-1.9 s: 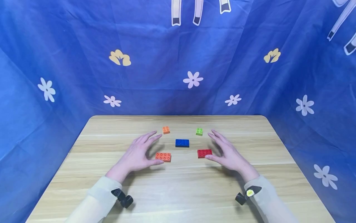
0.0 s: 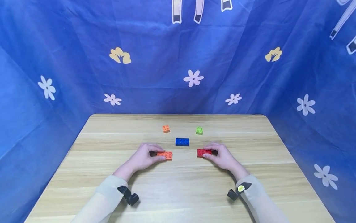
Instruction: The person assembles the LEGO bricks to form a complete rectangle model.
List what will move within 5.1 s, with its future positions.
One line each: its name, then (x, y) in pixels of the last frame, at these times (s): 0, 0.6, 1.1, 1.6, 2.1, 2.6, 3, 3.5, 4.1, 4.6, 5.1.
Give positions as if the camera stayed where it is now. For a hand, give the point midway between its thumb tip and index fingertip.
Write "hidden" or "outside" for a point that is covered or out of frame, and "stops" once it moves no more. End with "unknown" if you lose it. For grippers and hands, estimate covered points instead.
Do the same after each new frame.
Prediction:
long orange LEGO brick: (165, 155) (167, 155) (169, 155) (172, 155) (174, 155) stops
long red LEGO brick: (205, 152) (203, 153) (200, 154) (196, 154) (194, 154) (192, 155) (191, 155) (191, 155) (189, 155) (192, 155) (192, 155)
left hand: (156, 156) (159, 156) (161, 155) (164, 156) (166, 156) stops
right hand: (194, 153) (192, 154) (189, 155) (185, 155) (183, 156) (181, 156) (180, 156) (180, 156) (182, 152) (181, 143) (176, 141)

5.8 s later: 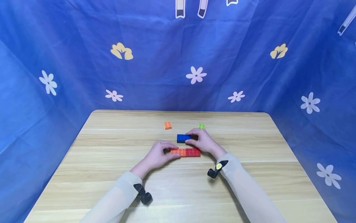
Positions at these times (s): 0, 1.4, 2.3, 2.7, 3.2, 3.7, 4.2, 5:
long blue LEGO brick: (184, 138) (186, 147) (186, 150) stops
right hand: (176, 138) (178, 148) (178, 151) stops

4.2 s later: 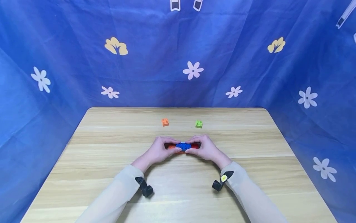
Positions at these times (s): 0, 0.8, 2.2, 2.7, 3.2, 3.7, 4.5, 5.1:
right hand: (175, 149) (175, 149) (185, 137) (192, 127) (193, 124) (189, 124) stops

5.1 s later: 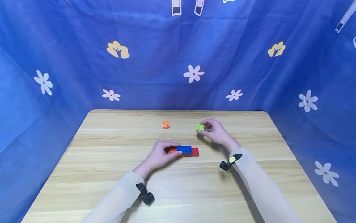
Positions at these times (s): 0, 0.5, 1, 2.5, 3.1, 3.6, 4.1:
small lime green LEGO brick: (200, 128) (201, 131) (199, 138) (195, 148) stops
right hand: (189, 129) (189, 132) (187, 140) (183, 150) stops

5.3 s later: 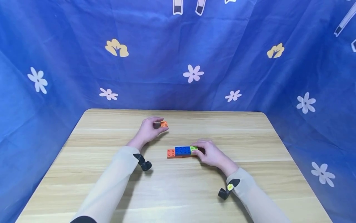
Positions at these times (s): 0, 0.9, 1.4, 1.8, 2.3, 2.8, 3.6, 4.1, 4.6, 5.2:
small orange LEGO brick: (164, 125) (163, 123) (164, 129) (167, 135) (168, 143) (171, 150) stops
left hand: (156, 124) (155, 123) (156, 129) (159, 136) (161, 145) (164, 150) stops

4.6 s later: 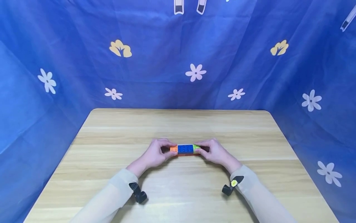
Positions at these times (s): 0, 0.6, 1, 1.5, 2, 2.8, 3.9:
long orange LEGO brick: (179, 154) (179, 155) (179, 154) (178, 152) (178, 150) (178, 147) (178, 145)
long red LEGO brick: (192, 154) (192, 154) (192, 154) (192, 153) (192, 150) (192, 147) (192, 146)
long blue LEGO brick: (186, 149) (185, 149) (185, 148) (185, 146) (185, 144) (185, 142) (185, 141)
small orange LEGO brick: (174, 149) (174, 149) (174, 147) (174, 145) (174, 143) stops
left hand: (168, 150) (167, 151) (166, 148) (166, 144) stops

